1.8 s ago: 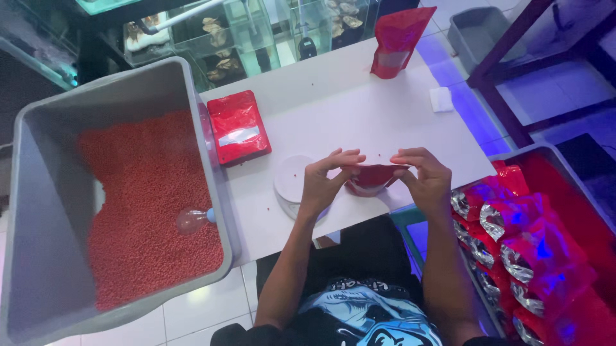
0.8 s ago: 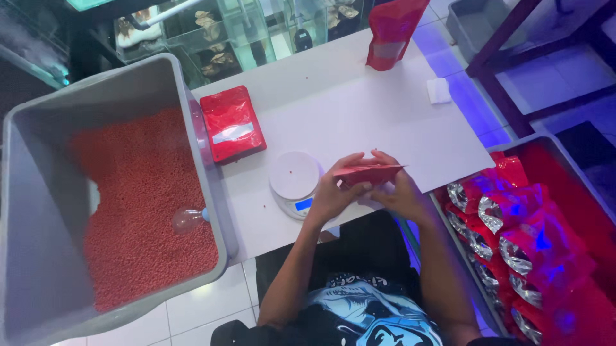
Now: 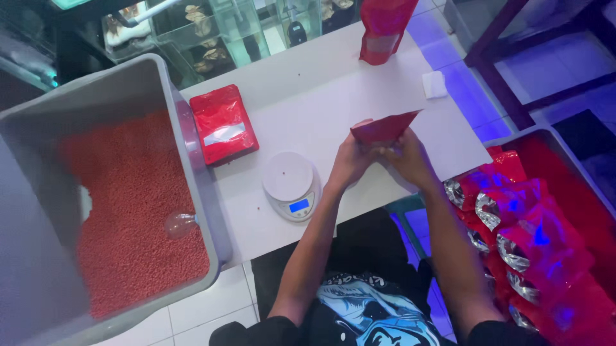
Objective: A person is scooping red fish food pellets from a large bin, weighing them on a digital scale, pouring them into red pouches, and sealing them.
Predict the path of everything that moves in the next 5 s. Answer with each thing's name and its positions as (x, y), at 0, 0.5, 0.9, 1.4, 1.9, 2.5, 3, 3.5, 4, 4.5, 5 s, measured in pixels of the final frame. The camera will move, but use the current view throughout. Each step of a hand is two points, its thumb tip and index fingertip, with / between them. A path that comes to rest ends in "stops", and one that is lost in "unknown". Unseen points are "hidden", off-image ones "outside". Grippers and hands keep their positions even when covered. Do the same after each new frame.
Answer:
red stand-up pouch: (382, 132) (390, 67) (390, 49) (389, 47) (388, 44) (384, 52) stops
left hand: (387, 151)/(372, 121) (396, 89)/(382, 74) (397, 73)/(376, 51) (387, 71)/(369, 53) (382, 70)/(364, 48) (377, 91)/(360, 66) (363, 127)/(354, 109) (244, 173)/(238, 160) (222, 202)/(220, 192) (217, 199)/(216, 188) (218, 193)/(202, 182)
right hand: (377, 152)/(384, 128) (390, 88)/(398, 68) (387, 71)/(400, 48) (382, 70)/(401, 48) (381, 70)/(407, 41) (385, 98)/(403, 74) (366, 133)/(369, 115) (253, 153)/(247, 132) (210, 171)/(197, 155) (212, 160)/(204, 152) (205, 141)/(205, 138)

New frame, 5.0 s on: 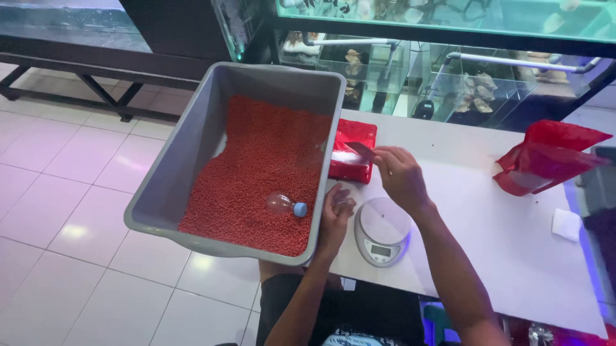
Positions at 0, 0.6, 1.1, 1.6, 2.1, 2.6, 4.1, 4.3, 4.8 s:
red stand-up pouch: (361, 151) (376, 191) (373, 184) (365, 183) (363, 193) (372, 179) (413, 203) stops
left hand: (352, 200)/(338, 184) (380, 203)/(373, 190) (398, 217)/(388, 193) (403, 212)/(401, 194) (396, 222)/(397, 196) (405, 212)/(418, 192) (393, 183)/(384, 178) (387, 180)/(383, 165) (387, 181)/(385, 175)
right hand: (371, 157)/(370, 155) (408, 211)/(426, 186) (381, 238)/(393, 198) (401, 209)/(399, 206) (410, 216)/(405, 210) (411, 226)/(406, 205) (428, 232)/(427, 214) (435, 234)/(430, 218) (429, 237)/(427, 226)

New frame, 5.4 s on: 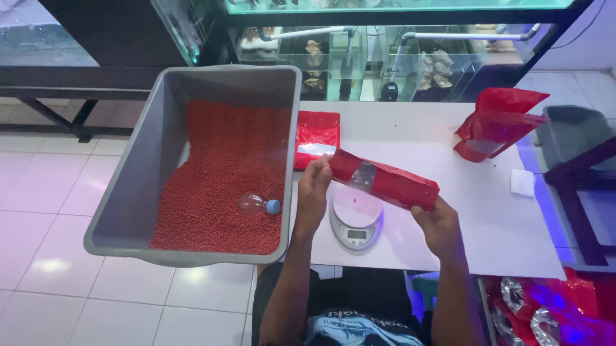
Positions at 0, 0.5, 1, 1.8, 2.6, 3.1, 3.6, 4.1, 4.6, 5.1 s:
red stand-up pouch: (383, 180) (370, 180) (364, 184) (195, 204) (150, 200) (149, 204) (156, 199) (180, 192) (182, 192) (168, 194)
clear bottle scoop with blue cap: (257, 204) (257, 204) (257, 204) (257, 204) (239, 208) (220, 194) (240, 222) (228, 151) (190, 136) (236, 227)
left hand: (330, 167)/(334, 169) (387, 209)/(402, 183) (388, 222)/(356, 157) (235, 233)/(168, 178) (170, 203)/(135, 183) (174, 205)/(130, 187) (184, 201)/(134, 186) (207, 200)/(156, 179) (207, 198)/(157, 179) (192, 194)/(144, 180)
right hand: (413, 204)/(408, 193) (386, 221)/(382, 210) (351, 235)/(375, 172) (258, 213)/(249, 196) (260, 213)/(243, 204) (207, 190)/(216, 181) (238, 228)/(256, 219) (223, 129)/(231, 134) (206, 134)/(199, 122) (235, 229)/(242, 222)

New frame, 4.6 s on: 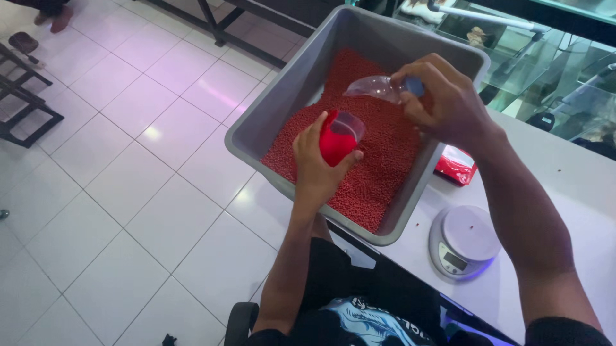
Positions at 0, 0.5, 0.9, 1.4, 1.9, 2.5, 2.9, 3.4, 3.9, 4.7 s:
clear bottle scoop with blue cap: (382, 88) (361, 193) (387, 144) (375, 121) (367, 151) (387, 150) (383, 112) (381, 128) (378, 168) (370, 121)
left hand: (362, 157)/(324, 116) (356, 147)/(315, 112) (359, 152)/(319, 114) (371, 169)/(338, 124) (363, 159)/(325, 118) (362, 158)/(326, 119) (365, 158)/(332, 120) stops
right hand: (402, 94)/(399, 78) (360, 195)/(365, 191) (388, 124)/(391, 137) (396, 116)/(389, 105) (367, 161)/(367, 151) (385, 132)/(392, 144) (410, 95)/(400, 94) (393, 133)/(396, 118) (375, 168)/(384, 173) (386, 116)/(381, 106)

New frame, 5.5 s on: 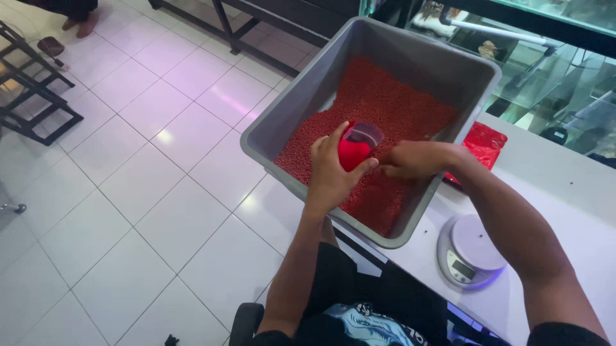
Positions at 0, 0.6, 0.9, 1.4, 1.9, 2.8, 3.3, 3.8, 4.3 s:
clear bottle scoop with blue cap: (382, 176) (401, 106) (386, 102) (377, 189) (405, 125) (389, 173) (399, 171) (407, 104) (376, 120)
right hand: (383, 175)/(400, 182) (432, 85)/(421, 92) (405, 106)/(404, 94) (377, 197)/(392, 190) (417, 105)/(415, 115) (403, 177)/(405, 174) (397, 159)/(399, 168) (440, 87)/(428, 92) (389, 127)/(390, 116)

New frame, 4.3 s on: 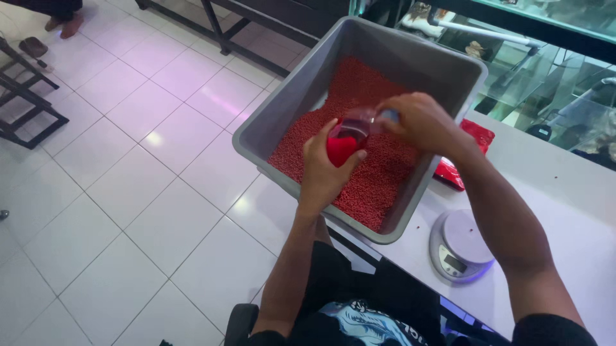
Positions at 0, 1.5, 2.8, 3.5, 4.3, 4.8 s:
clear bottle scoop with blue cap: (367, 118) (385, 96) (401, 97) (380, 133) (394, 144) (378, 124)
right hand: (380, 125)/(381, 115) (408, 96)/(402, 84) (434, 72)/(417, 86) (390, 135)/(395, 126) (394, 122)/(406, 138) (398, 126)/(397, 111)

